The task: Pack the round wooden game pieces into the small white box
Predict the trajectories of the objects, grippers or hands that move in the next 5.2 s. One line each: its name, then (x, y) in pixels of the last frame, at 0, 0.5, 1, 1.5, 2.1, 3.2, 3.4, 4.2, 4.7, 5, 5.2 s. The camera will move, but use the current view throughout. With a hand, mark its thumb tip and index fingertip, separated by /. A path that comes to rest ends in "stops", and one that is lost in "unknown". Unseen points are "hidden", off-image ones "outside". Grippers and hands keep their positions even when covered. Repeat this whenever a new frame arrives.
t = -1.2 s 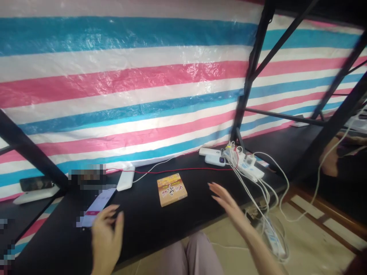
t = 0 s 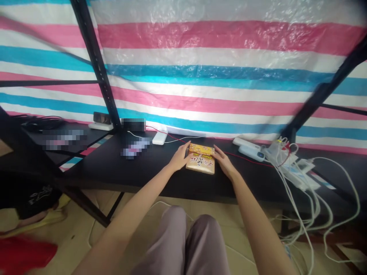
yellow printed box lid with white inside: (201, 157) (218, 165) (225, 136) (224, 140) stops
round wooden game piece: hidden hidden hidden hidden (206, 150) (208, 146) (213, 147) hidden hidden (214, 150) (214, 150)
round wooden game piece: hidden hidden hidden hidden hidden hidden hidden (208, 149) (210, 147) (222, 150) (219, 149)
left hand: (193, 155)/(191, 142) (187, 148)/(187, 142) (182, 146)/(185, 147) (186, 147)/(188, 149) (187, 147)/(189, 149) (188, 148)/(190, 149) (187, 148)/(188, 149) (187, 148)/(187, 150) (187, 148)/(187, 150) (186, 148)/(187, 150) (184, 147)/(186, 148)
right hand: (213, 154)/(214, 145) (230, 150)/(222, 144) (227, 140)/(226, 133) (221, 150)/(212, 143) (207, 150)/(203, 148) (209, 146)/(208, 144) (212, 146)/(212, 146) (208, 155)/(206, 152) (210, 150)/(210, 149) (220, 150)/(221, 152) (222, 147)/(222, 146)

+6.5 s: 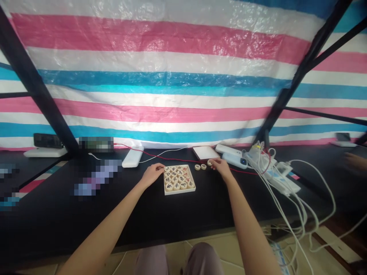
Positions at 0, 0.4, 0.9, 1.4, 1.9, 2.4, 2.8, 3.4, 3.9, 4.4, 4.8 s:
round wooden game piece: hidden hidden hidden hidden (189, 183) (210, 161) (211, 166) stops
round wooden game piece: hidden hidden hidden hidden hidden hidden hidden hidden (186, 170) (196, 173) (196, 171)
right hand: (209, 160)/(209, 162) (207, 162)/(210, 161) (186, 174)/(183, 166) (186, 169)/(180, 163) (191, 190)/(189, 184) (208, 161)/(209, 161) (211, 163)/(212, 162) (185, 171)/(179, 165) (184, 172)/(186, 172) (196, 174)/(198, 173) (196, 170)/(195, 170)

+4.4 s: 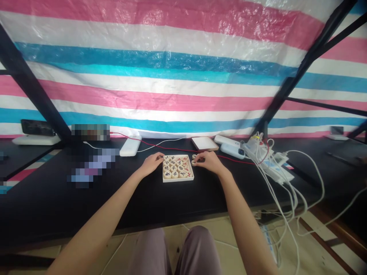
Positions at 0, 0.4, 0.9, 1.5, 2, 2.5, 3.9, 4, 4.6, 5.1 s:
round wooden game piece: hidden hidden (179, 163) (202, 157) (201, 160) hidden hidden hidden hidden (200, 159)
round wooden game piece: hidden hidden hidden hidden hidden (179, 167) (204, 159) stops
round wooden game piece: hidden hidden hidden hidden hidden hidden hidden hidden (183, 172) (211, 158)
right hand: (194, 164)/(196, 162) (194, 159)/(193, 160) (184, 167)/(179, 166) (202, 159)/(205, 157) (199, 158)/(201, 160) (184, 171)/(177, 167) (188, 172)/(184, 167) (185, 180)/(179, 174) (184, 177)/(184, 175) (207, 155)/(208, 156)

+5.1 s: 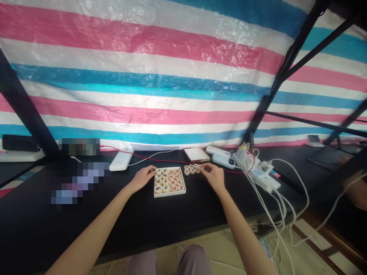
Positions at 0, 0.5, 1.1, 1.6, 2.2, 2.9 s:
round wooden game piece: hidden hidden hidden hidden (171, 178) (188, 175)
right hand: (198, 167)/(200, 168) (205, 170)/(207, 172) (198, 170)/(196, 170) (167, 178)/(164, 177) (173, 180)/(174, 180) (189, 177)/(189, 178)

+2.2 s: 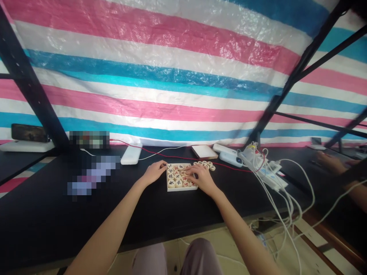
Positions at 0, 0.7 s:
round wooden game piece: (183, 173) (200, 171)
right hand: (186, 175)/(186, 175) (200, 173)/(200, 174)

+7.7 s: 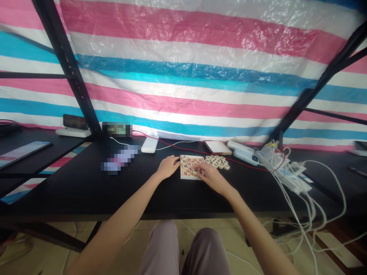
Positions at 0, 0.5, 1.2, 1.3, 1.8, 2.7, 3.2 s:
round wooden game piece: (196, 171) (211, 172) (211, 168) (211, 168) (211, 168) (211, 168) hidden
round wooden game piece: hidden hidden hidden hidden (185, 171) (219, 170) (218, 169)
right hand: (197, 173)/(194, 170) (212, 174)/(212, 173) (216, 172)/(211, 168) (213, 170)/(207, 166) (186, 175)/(185, 174) (221, 172)/(218, 172) (190, 168)/(187, 164)

